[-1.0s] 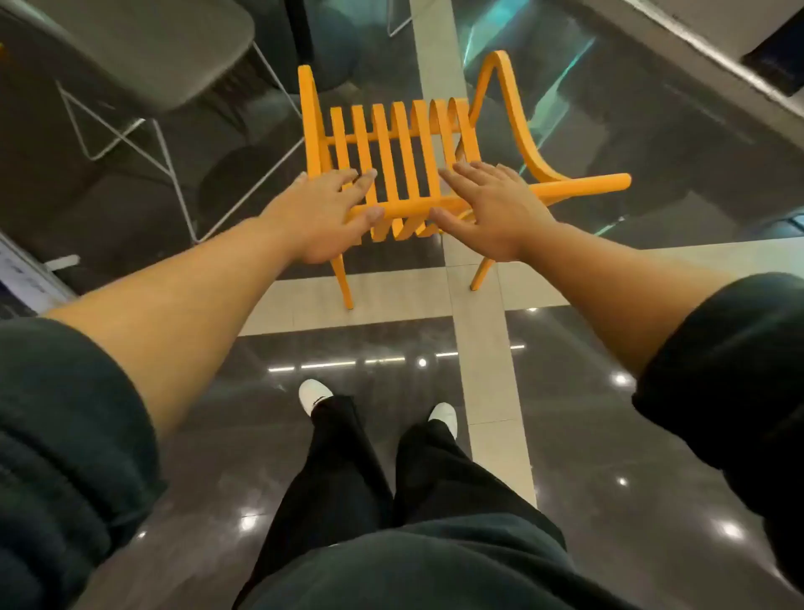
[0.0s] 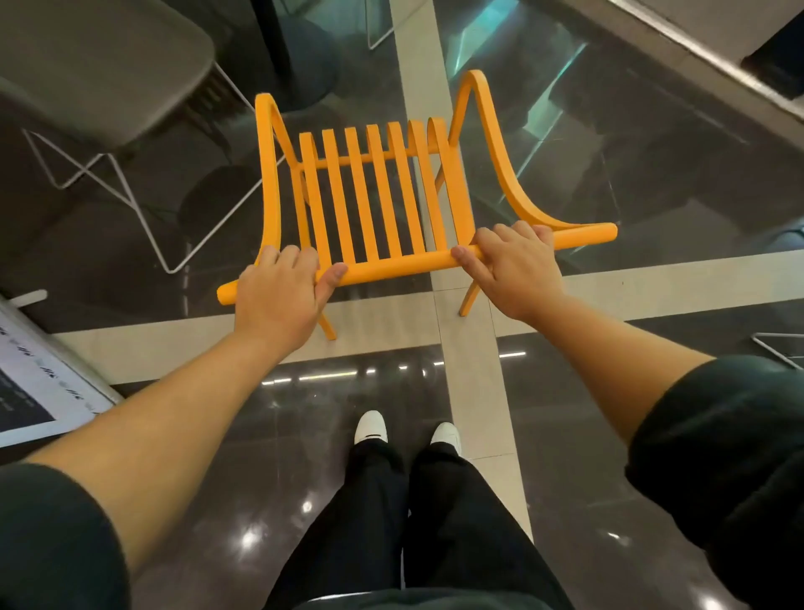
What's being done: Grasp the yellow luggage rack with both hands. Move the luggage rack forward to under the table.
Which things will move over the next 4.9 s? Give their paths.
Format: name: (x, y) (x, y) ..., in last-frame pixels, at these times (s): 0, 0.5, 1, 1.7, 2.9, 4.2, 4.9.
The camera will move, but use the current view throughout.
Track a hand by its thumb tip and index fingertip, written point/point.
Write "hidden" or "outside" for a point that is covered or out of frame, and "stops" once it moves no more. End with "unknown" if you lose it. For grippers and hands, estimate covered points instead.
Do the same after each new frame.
yellow slatted chair (luggage rack): (383, 211) (389, 199) (397, 142) (471, 41) outside outside outside
left hand: (337, 263)/(305, 284) (339, 245)/(305, 272) (352, 176)/(318, 210) (428, 84)/(398, 127) outside/(397, 8) outside outside
right hand: (463, 245)/(481, 259) (465, 228)/(482, 248) (472, 164)/(488, 190) (529, 64)/(540, 91) outside outside outside

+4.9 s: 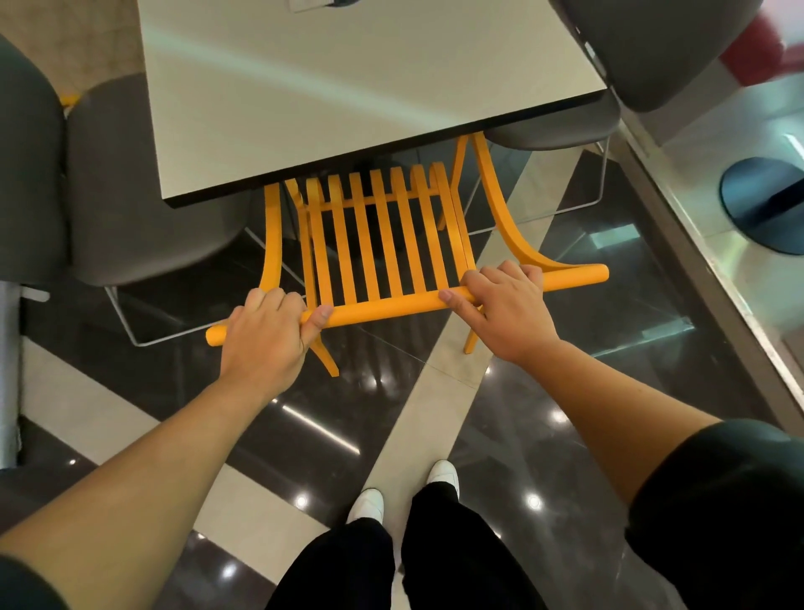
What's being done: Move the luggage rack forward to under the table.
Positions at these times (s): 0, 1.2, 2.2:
yellow slatted chair (luggage rack): (383, 245) (445, 217) (428, 217)
left hand: (323, 308)/(296, 331) (395, 287)/(360, 321) (376, 288)/(349, 316)
right hand: (451, 285)/(468, 302) (505, 253)/(515, 265) (492, 250)/(504, 265)

